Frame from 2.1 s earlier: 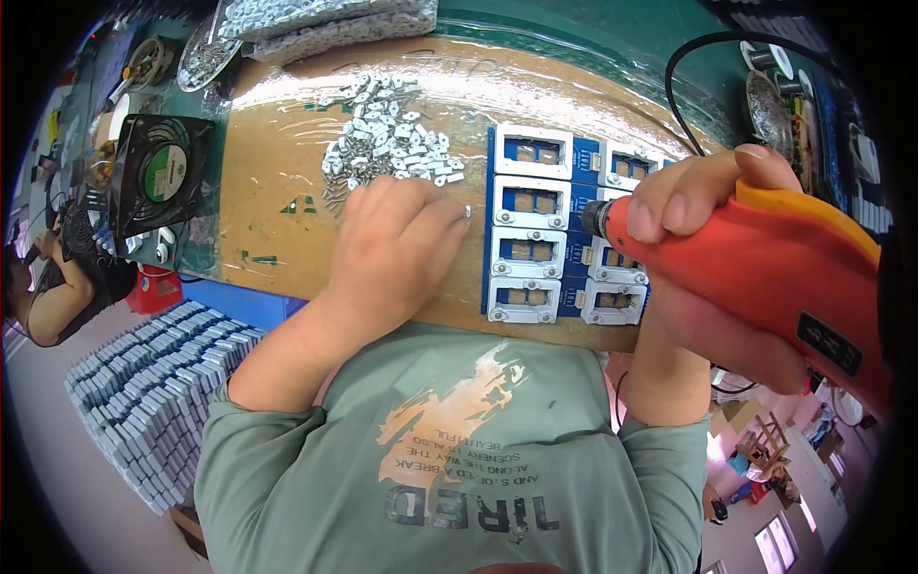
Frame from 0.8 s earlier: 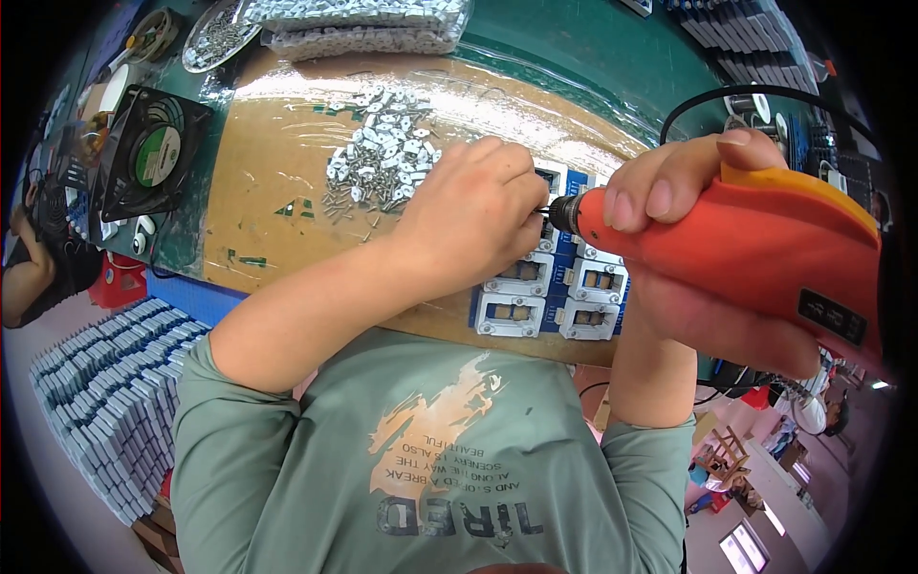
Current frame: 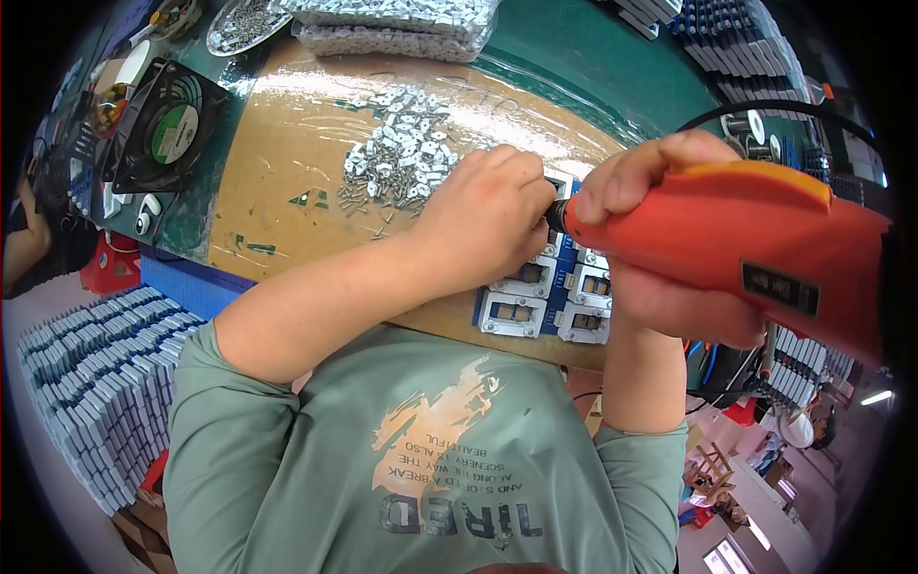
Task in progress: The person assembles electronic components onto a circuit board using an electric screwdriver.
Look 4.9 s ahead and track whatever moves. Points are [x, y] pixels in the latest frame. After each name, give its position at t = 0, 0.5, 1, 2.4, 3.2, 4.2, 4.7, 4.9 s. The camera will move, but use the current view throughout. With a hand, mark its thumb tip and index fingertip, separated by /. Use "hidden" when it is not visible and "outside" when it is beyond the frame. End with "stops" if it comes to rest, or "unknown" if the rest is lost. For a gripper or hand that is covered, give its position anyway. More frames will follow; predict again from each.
red electric screwdriver: [717, 241] [727, 277] [717, 270] [711, 272] [740, 292] [743, 250] [736, 243] [736, 243]
left hand: [540, 228]/[537, 212] [472, 201]/[473, 188] [414, 233]/[418, 219] [424, 243]/[427, 228] [488, 235]/[501, 221] [549, 231]/[543, 220] stops
right hand: [761, 390]/[664, 112] [765, 404]/[737, 183] [762, 387]/[722, 184] [765, 382]/[716, 178] [773, 429]/[761, 195] [787, 408]/[746, 132] [774, 398]/[715, 146] [757, 397]/[701, 149]

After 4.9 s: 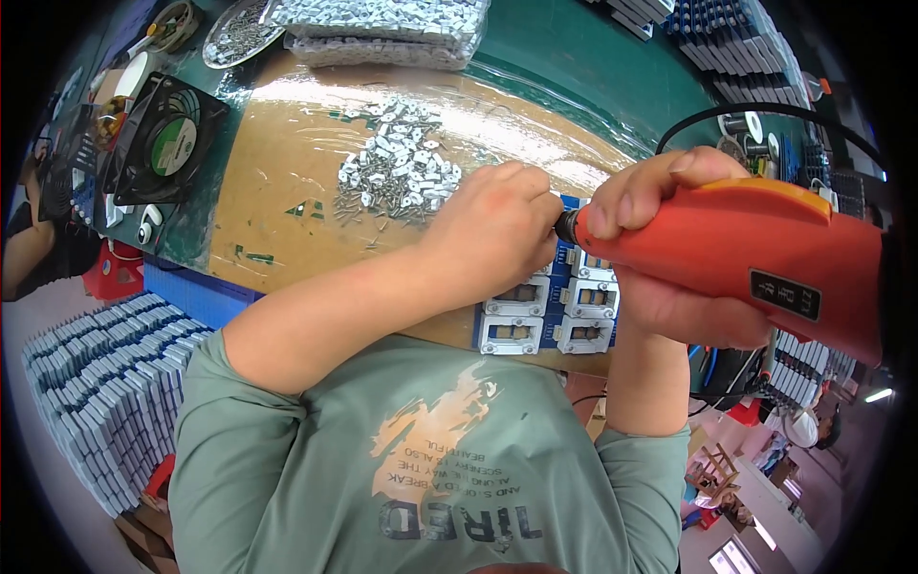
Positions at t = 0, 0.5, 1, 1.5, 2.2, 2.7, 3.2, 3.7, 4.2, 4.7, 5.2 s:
red electric screwdriver: [724, 247] [739, 281] [711, 270] [708, 280] [712, 280] [714, 280] [727, 267] [712, 244] [704, 232] [699, 227] [721, 239]
left hand: [546, 240]/[541, 227] [487, 205]/[487, 183] [363, 251]/[364, 241] [421, 237]/[422, 228] [425, 250]/[439, 241] [438, 246]/[446, 234] [492, 225]/[498, 212] [500, 223]/[498, 213] [499, 225]/[499, 211] [502, 228]/[500, 212] [419, 198]/[419, 188]
right hand: [749, 402]/[686, 152] [780, 414]/[757, 180] [757, 398]/[718, 173] [752, 388]/[705, 177] [736, 406]/[702, 179] [742, 402]/[694, 172] [781, 428]/[752, 141] [789, 398]/[669, 79] [759, 415]/[640, 127] [733, 387]/[589, 97] [767, 343]/[693, 144]

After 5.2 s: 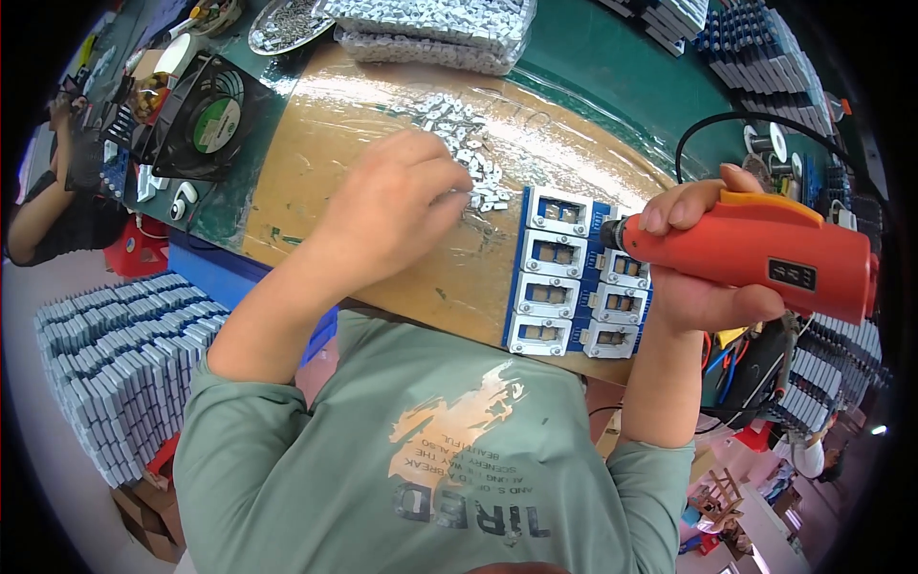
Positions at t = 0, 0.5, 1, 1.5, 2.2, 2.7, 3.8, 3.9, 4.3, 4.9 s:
red electric screwdriver: [743, 248] [747, 246] [748, 242] [751, 244] [758, 251] [766, 240] [786, 179] [782, 168] [791, 183] [695, 254]
left hand: [458, 195]/[460, 185] [491, 220]/[494, 207] [455, 220]/[457, 206] [470, 230]/[475, 221] [466, 252]/[484, 244] [481, 241]/[489, 228] [560, 204]/[552, 190] [556, 207]/[547, 192] [558, 205]/[548, 189] [494, 353]/[510, 337]
right hand: [783, 351]/[720, 157] [778, 370]/[712, 150] [784, 353]/[717, 154] [783, 354]/[719, 154] [778, 354]/[710, 155] [775, 309]/[685, 137] [767, 257]/[653, 76] [775, 247]/[641, 77] [777, 251]/[653, 66] [673, 273]/[713, 244]

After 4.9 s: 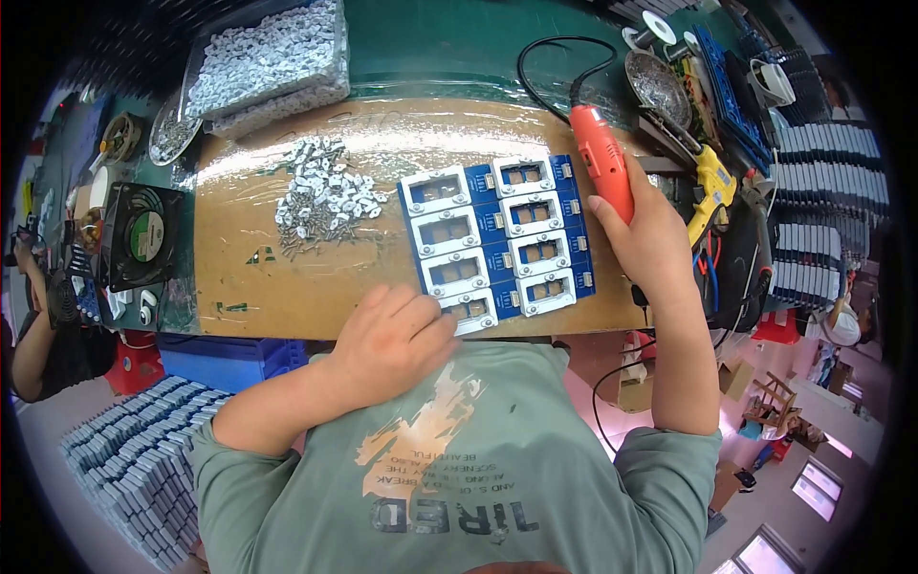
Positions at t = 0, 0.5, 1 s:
red electric screwdriver: [607, 172] [621, 218] [621, 218]
blue circuit board with white sockets: [495, 241] [496, 111] [502, 99]
left hand: [442, 347]/[447, 326] [392, 5]/[392, 32] outside/[399, 20]
right hand: [596, 201]/[628, 156] [637, 141]/[626, 118] [642, 102]/[621, 93]

